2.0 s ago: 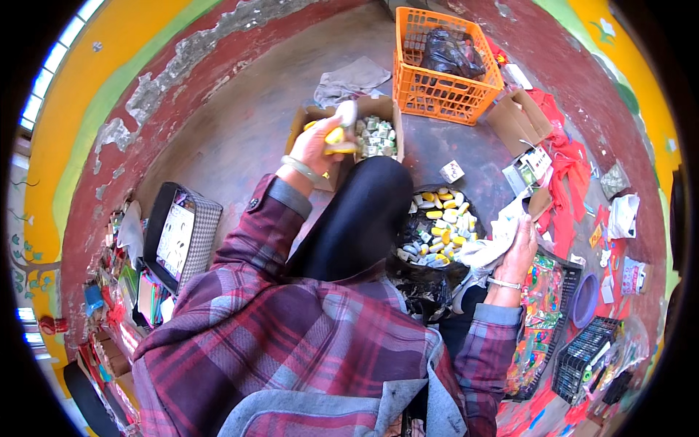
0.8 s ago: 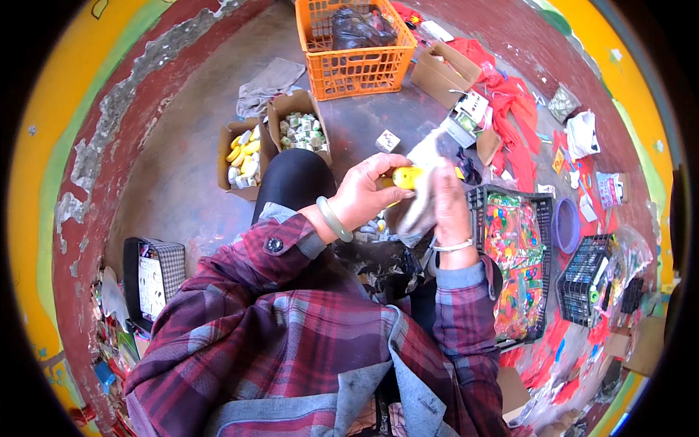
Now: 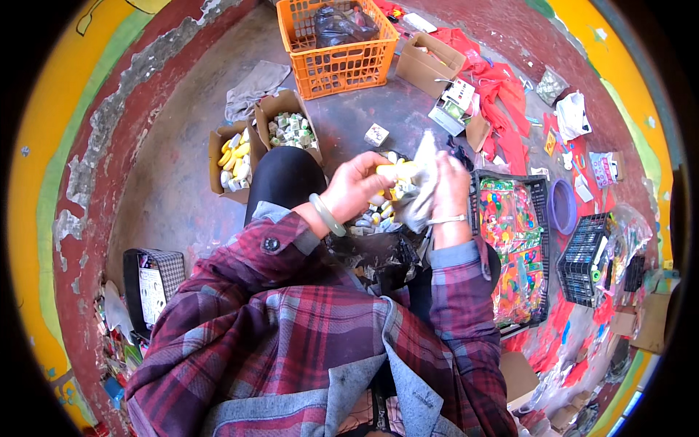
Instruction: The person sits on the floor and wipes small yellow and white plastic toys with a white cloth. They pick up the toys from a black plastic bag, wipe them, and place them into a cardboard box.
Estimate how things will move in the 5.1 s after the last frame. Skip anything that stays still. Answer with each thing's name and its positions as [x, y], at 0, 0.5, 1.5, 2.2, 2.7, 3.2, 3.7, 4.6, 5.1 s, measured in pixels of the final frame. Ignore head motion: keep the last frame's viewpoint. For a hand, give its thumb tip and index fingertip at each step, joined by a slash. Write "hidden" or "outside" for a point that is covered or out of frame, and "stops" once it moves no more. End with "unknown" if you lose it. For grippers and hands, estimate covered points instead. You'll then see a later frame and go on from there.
white cloth: [419, 184] [447, 173] [416, 188] [413, 190] [410, 178] [391, 176] [422, 184] [404, 193] [458, 193]
handful of yellow and white toys: [393, 175] [381, 172] [224, 155] [224, 174] [355, 148] [381, 185] [383, 174] [231, 156] hidden
left hand: [393, 174]/[394, 170] [373, 147]/[393, 159] [213, 148]/[223, 153] [216, 167]/[225, 163] [349, 160]/[351, 136] [387, 195]/[388, 176] [369, 184]/[371, 164] [228, 163]/[220, 159] [272, 88]/[270, 92]
right hand: [444, 151]/[432, 160] [477, 146]/[463, 140] [434, 153]/[424, 151] [429, 156]/[421, 155] [439, 152]/[426, 145] [394, 164]/[399, 165] [445, 149]/[433, 150] [421, 159]/[408, 161] [493, 156]/[476, 155]

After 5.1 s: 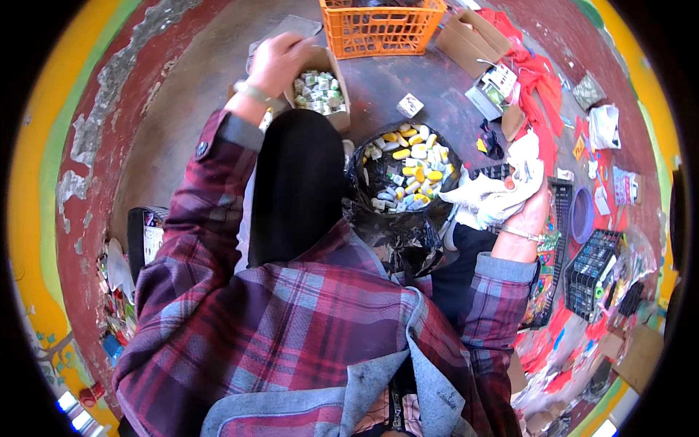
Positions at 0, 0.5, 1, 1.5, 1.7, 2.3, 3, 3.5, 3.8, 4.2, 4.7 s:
white cloth: [500, 191] [509, 205] [516, 215] [508, 211] [509, 211] [517, 213] [518, 215] [513, 217] stops
black plastic bag of toys: [402, 188] [409, 184] [407, 183] [410, 193] [403, 198] [411, 196] [414, 166] [404, 162] [406, 162] [394, 174] [401, 167]
left hand: [311, 42]/[307, 46] [375, 145]/[370, 134] [391, 131]/[388, 116] [406, 147]/[410, 148] [391, 156]/[395, 155] [406, 110]/[409, 109] [416, 111]/[414, 106] [428, 235]/[426, 234] [425, 194]/[417, 189] [346, 157]/[340, 157] [414, 215]/[413, 213]
right hand: [543, 162]/[525, 155] [546, 180]/[531, 167] [548, 197]/[533, 186] [541, 188]/[529, 178] [546, 184]/[533, 172] [554, 190]/[540, 177] [552, 192]/[538, 179] [551, 194]/[535, 180] [547, 193]/[534, 179] [543, 184]/[529, 172] [545, 194]/[531, 182]

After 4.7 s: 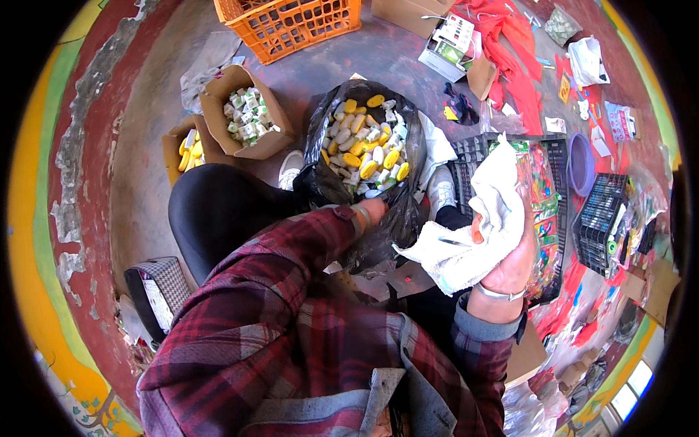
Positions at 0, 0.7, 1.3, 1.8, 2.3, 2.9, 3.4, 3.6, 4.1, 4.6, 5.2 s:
white cloth: [478, 229] [499, 251] [476, 232] [425, 198] [394, 159] [393, 169] [397, 174] [412, 166] [392, 176] [401, 171] [398, 170]
black plastic bag of toys: [365, 158] [363, 177] stops
handful of yellow and white toys: hidden [370, 148] [376, 147] [356, 192] [338, 175] [348, 188] [337, 192] [328, 193] [251, 195] [184, 192] [268, 205]
left hand: [386, 213]/[385, 209] [386, 172]/[384, 146] [376, 126]/[397, 126] [367, 133]/[417, 151] [365, 159]/[372, 140] [378, 168]/[377, 154] [361, 164]/[384, 154] [331, 169]/[367, 157] [237, 178]/[268, 160] [168, 174]/[177, 171] [239, 154]/[300, 150]
right hand: [523, 193]/[502, 177] [537, 222]/[515, 210] [525, 194]/[506, 181] [428, 179]/[440, 131] [387, 129]/[400, 108] [385, 133]/[401, 125] [415, 122]/[405, 122] [417, 121]/[413, 118] [412, 131]/[406, 116] [428, 122]/[414, 115] [421, 129]/[414, 118]

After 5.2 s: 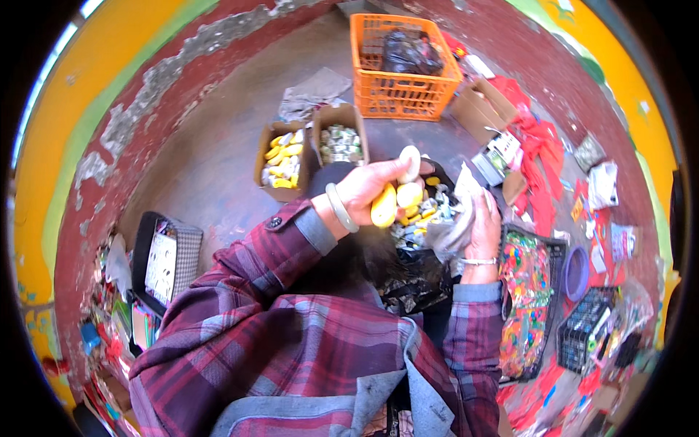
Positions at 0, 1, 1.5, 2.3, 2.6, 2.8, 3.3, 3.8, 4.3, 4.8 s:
white cloth: [457, 216] [439, 226] [441, 212] [445, 235] [439, 234] [440, 234] [438, 230] [442, 213] [448, 224] [442, 229]
handful of yellow and white toys: [398, 192] [420, 237] [409, 234] [345, 169] [277, 175] [279, 166] [338, 146] [411, 231] [419, 230] [431, 222]
left hand: [405, 153]/[429, 171] [433, 230]/[434, 221] [429, 198]/[438, 209] [349, 144]/[363, 152] [269, 160]/[278, 157] [269, 152]/[276, 150] [339, 122]/[351, 122] [430, 200]/[441, 206] [438, 219]/[444, 209] [432, 231]/[436, 216]
right hand: [480, 192]/[474, 188] [450, 200]/[450, 200] [432, 211]/[442, 188] [464, 199]/[456, 202] [456, 198]/[450, 202] [456, 201]/[450, 204] [459, 198]/[452, 196] [429, 209]/[449, 193] [472, 194]/[462, 196] [444, 203]/[447, 205]

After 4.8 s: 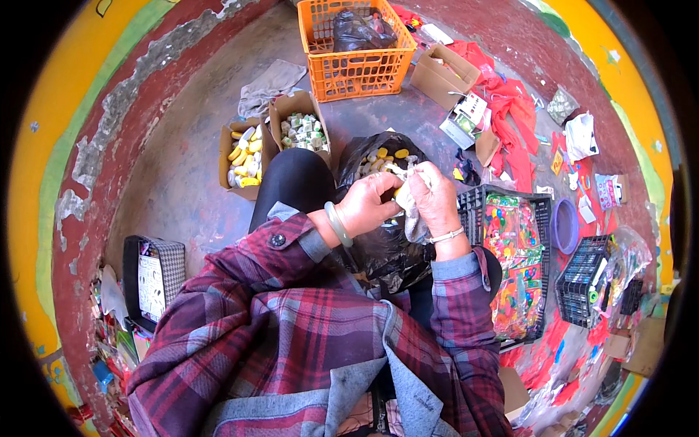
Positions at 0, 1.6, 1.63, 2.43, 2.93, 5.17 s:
white cloth: [412, 200] [413, 204] [413, 200] [410, 199] [410, 179] [461, 206]
handful of yellow and white toys: [398, 194] [327, 119] [342, 121] [396, 195] [393, 178] hidden
left hand: [401, 204]/[402, 188] [309, 115]/[329, 112] [322, 120]/[343, 117] [400, 201]/[408, 186] [390, 172]/[404, 175] [287, 92]/[289, 93]
right hand: [409, 172]/[413, 174] [429, 164]/[422, 164] [433, 162]/[424, 162] [417, 168]/[416, 169] [403, 176]/[418, 153] [491, 164]/[475, 161]

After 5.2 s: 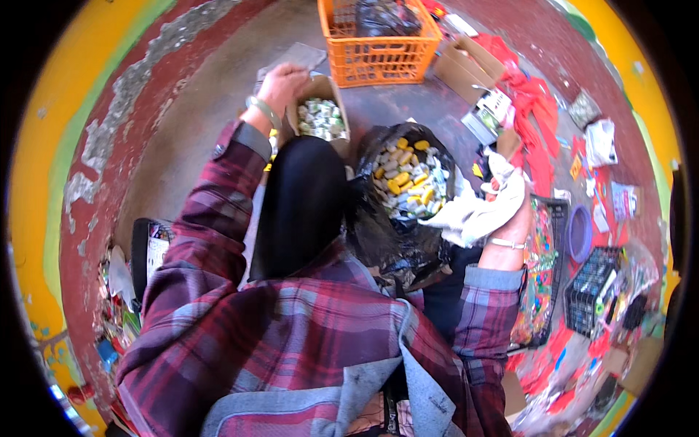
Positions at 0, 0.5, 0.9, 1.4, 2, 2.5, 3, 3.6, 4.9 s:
white cloth: [483, 210] [505, 228] [508, 244] [509, 254] [506, 253] [498, 237] [478, 203] [463, 171] [473, 188]
handful of yellow and white toys: hidden hidden hidden [402, 180] [399, 181] [435, 173] [448, 180] [428, 180] [438, 196]
left hand: [308, 77]/[310, 78] [416, 170]/[412, 168] [394, 194]/[400, 182] [405, 200]/[407, 178] [402, 191]/[399, 183] [436, 161]/[449, 164] [469, 167]/[482, 154] [449, 157]/[460, 148] [462, 169]/[468, 183]
right hand: [517, 170]/[501, 164] [545, 199]/[528, 188] [540, 216]/[525, 206] [537, 229]/[524, 222] [533, 228]/[518, 221] [530, 207]/[516, 201] [511, 172]/[494, 160] [462, 154]/[469, 141] [486, 161]/[483, 159]

